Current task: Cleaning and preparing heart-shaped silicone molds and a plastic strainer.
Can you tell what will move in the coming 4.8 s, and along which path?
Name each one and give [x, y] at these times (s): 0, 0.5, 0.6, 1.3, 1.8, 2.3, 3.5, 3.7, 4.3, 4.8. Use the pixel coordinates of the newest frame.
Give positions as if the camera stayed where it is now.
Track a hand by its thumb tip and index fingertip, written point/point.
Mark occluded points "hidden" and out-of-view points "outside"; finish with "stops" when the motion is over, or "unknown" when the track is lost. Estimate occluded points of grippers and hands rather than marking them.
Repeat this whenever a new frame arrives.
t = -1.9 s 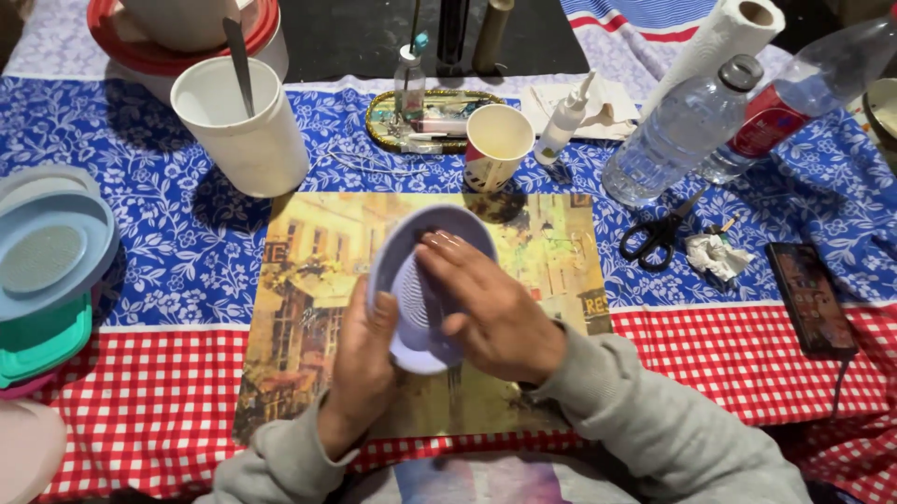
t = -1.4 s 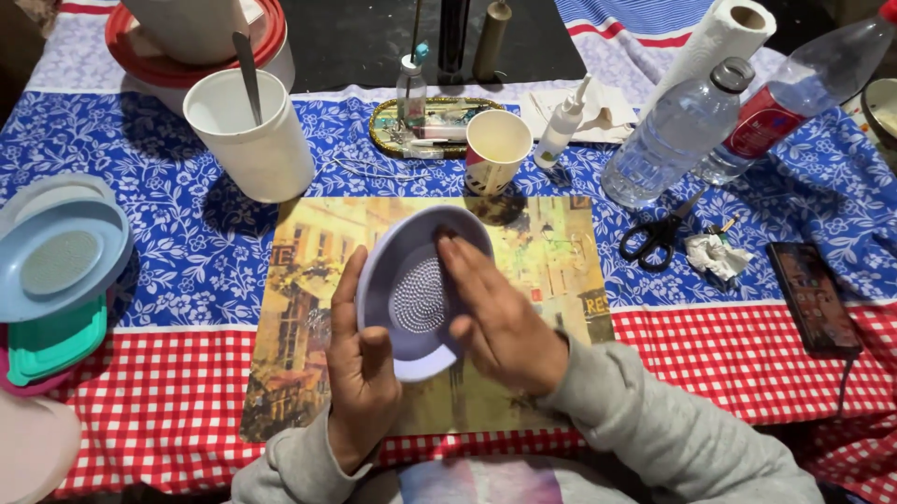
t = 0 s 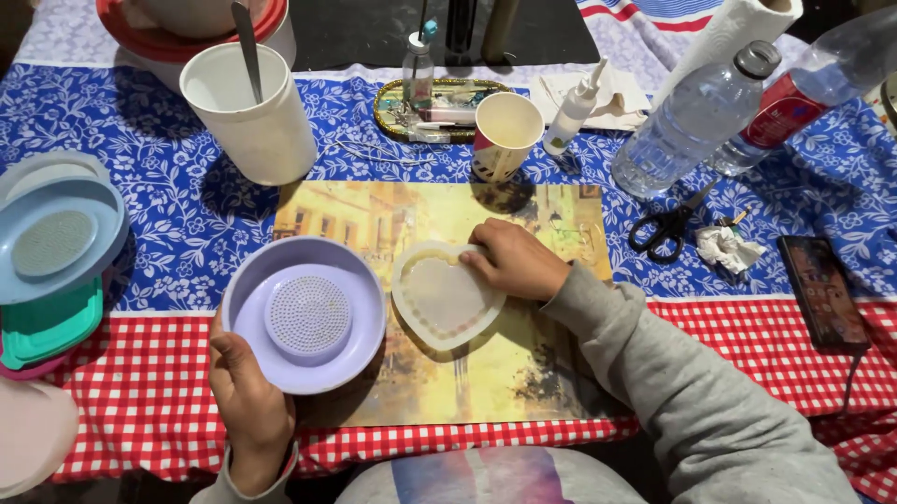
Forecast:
lavender plastic strainer: [306, 315] [399, 330] [427, 324] [452, 351] [448, 342] [470, 348] stops
translucent heart-shaped silicone mold: [446, 294] [469, 232] [463, 231] [445, 307] [449, 313] [452, 293] [505, 324] [493, 345] [469, 330] [469, 334]
left hand: [213, 336]/[249, 280] [323, 317]/[356, 304] [352, 300]/[400, 288] [367, 277]/[431, 271] [387, 310]/[379, 265] [418, 327]/[418, 296] [465, 368]/[492, 323] [453, 413]/[480, 368] [452, 406]/[460, 371] [457, 418]/[436, 401]
right hand: [463, 258]/[476, 250] [513, 197]/[519, 193] [510, 214]/[521, 201] [496, 321]/[507, 287] [484, 326]/[499, 286] [504, 286]/[508, 255] [503, 321]/[497, 279] [516, 302]/[494, 282] [496, 302]/[474, 293] [492, 303]/[470, 296]

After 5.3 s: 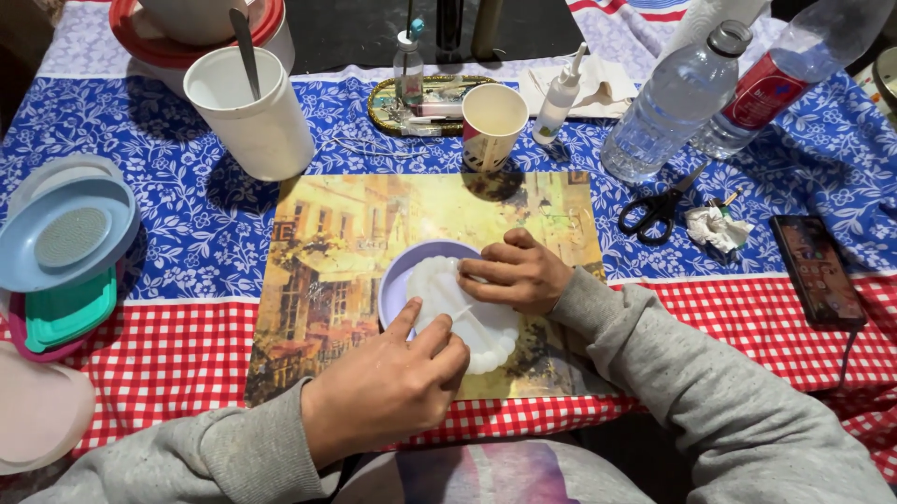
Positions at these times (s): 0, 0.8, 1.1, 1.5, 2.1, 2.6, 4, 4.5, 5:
translucent heart-shaped silicone mold: [461, 312] [418, 250] [412, 252] [426, 247] [435, 258] [442, 266] [461, 324] [456, 307] [453, 298]
left hand: [445, 391]/[423, 380] [368, 263]/[381, 241] [363, 277]/[377, 260] [389, 287]/[389, 255] [400, 298]/[391, 260] [398, 303]/[386, 263] [428, 374]/[446, 345] [415, 350]/[429, 326] [408, 339]/[427, 311]
right hand: [487, 287]/[464, 280] [480, 267]/[470, 243] [496, 274]/[491, 250] [460, 308]/[456, 282] [468, 294]/[458, 288] [455, 306]/[447, 297] [495, 302]/[495, 295] [501, 291]/[500, 282] [508, 276]/[510, 268]

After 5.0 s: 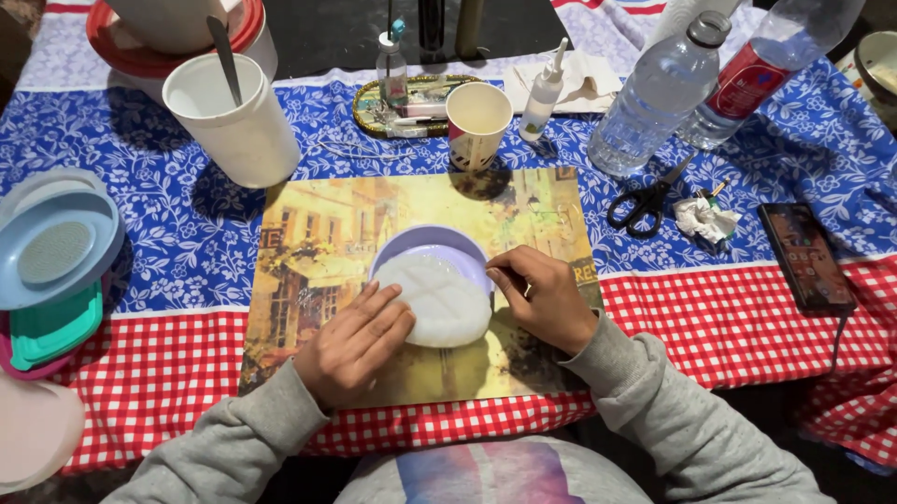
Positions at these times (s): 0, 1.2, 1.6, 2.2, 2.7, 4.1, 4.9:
translucent heart-shaped silicone mold: [433, 298] [382, 236] [390, 240] [376, 252] [380, 258] [321, 227] [321, 227]
left hand: [389, 341]/[407, 313] [335, 256]/[337, 241] [344, 266]/[338, 249] [331, 281]/[330, 262] [337, 285]/[339, 269] [397, 298]/[377, 306] [363, 258]/[405, 240]
right hand: [490, 274]/[492, 266] [456, 305]/[450, 318] [448, 327]/[429, 338] [475, 254]/[436, 250] [428, 286]/[470, 254] [451, 311]/[429, 283] [440, 349]/[396, 300]

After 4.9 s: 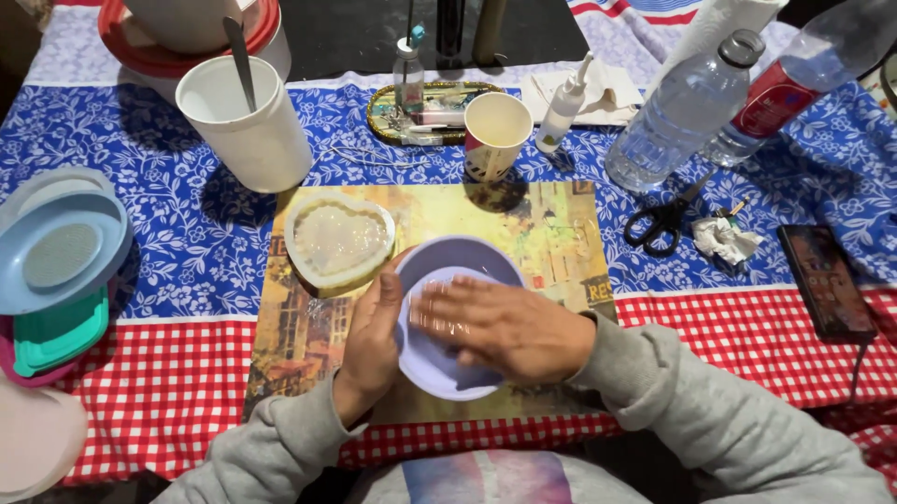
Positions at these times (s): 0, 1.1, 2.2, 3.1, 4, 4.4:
lavender plastic strainer: [460, 316] [453, 294] [448, 279] [449, 352] [438, 288] [424, 316]
left hand: [384, 272]/[425, 252] [403, 246]/[443, 234] [394, 253]/[425, 225] [427, 255]/[453, 286] [406, 344]/[386, 274] [347, 257]/[391, 231]
right hand: [460, 367]/[416, 315] [461, 281]/[463, 264] [434, 307]/[424, 256] [517, 343]/[452, 284] [477, 310]/[399, 285] [499, 397]/[454, 370]

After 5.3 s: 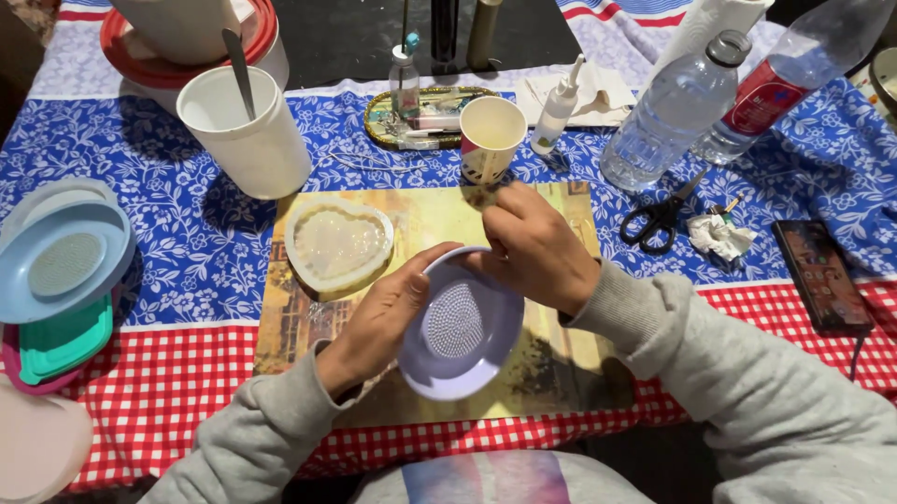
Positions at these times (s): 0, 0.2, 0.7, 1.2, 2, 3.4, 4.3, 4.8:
lavender plastic strainer: [460, 322] [465, 327] [456, 314] [438, 306] [453, 328] [429, 261] stops
left hand: [421, 274]/[461, 248] [436, 277]/[469, 249] [412, 324]/[419, 266] [390, 318]/[407, 256] [387, 259]/[439, 251] [361, 235]/[394, 204] [340, 233]/[385, 207] [338, 231]/[386, 204]
right hand: [470, 262]/[504, 243] [452, 270]/[485, 245] [442, 331]/[443, 278] [450, 308]/[451, 258] [498, 343]/[458, 271] [461, 236]/[435, 261] [434, 328]/[424, 240] [494, 244]/[467, 221]

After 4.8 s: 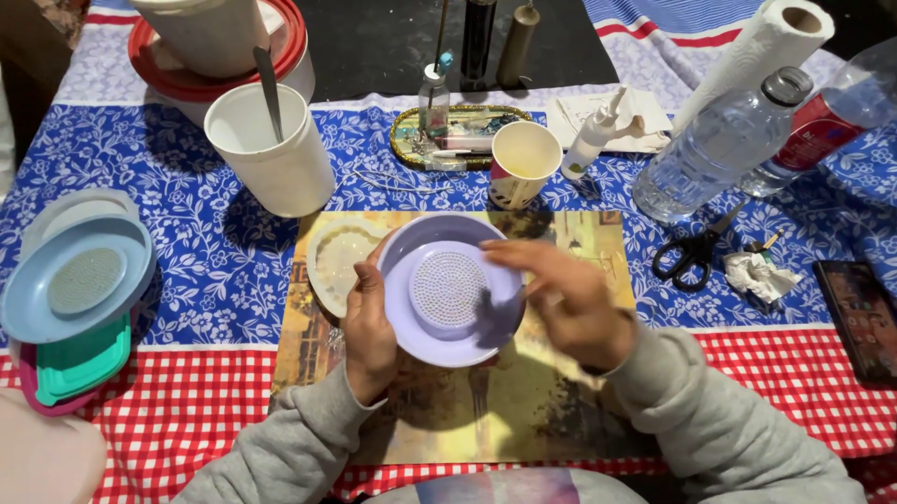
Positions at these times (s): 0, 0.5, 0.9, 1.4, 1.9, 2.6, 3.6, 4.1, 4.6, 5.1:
lavender plastic strainer: [448, 290] [454, 287] [449, 308] [459, 365] [425, 270] [453, 279] [462, 323] [464, 352] [473, 300] [443, 281]
left hand: [359, 260]/[408, 229] [392, 278]/[406, 233] [385, 258]/[424, 237] [425, 275]/[458, 283] [339, 258]/[370, 214] [409, 350]/[417, 269] [405, 269]/[444, 249] [425, 268]/[472, 273] [401, 306]/[434, 254] [386, 312]/[400, 242]
right hand: [526, 282]/[496, 253] [462, 386]/[421, 325] [528, 385]/[502, 332] [533, 344]/[470, 296] [474, 411]/[429, 369] [512, 290]/[410, 321] [556, 390]/[528, 311] [561, 369]/[497, 291] [501, 329]/[433, 336] [477, 336]/[394, 317]

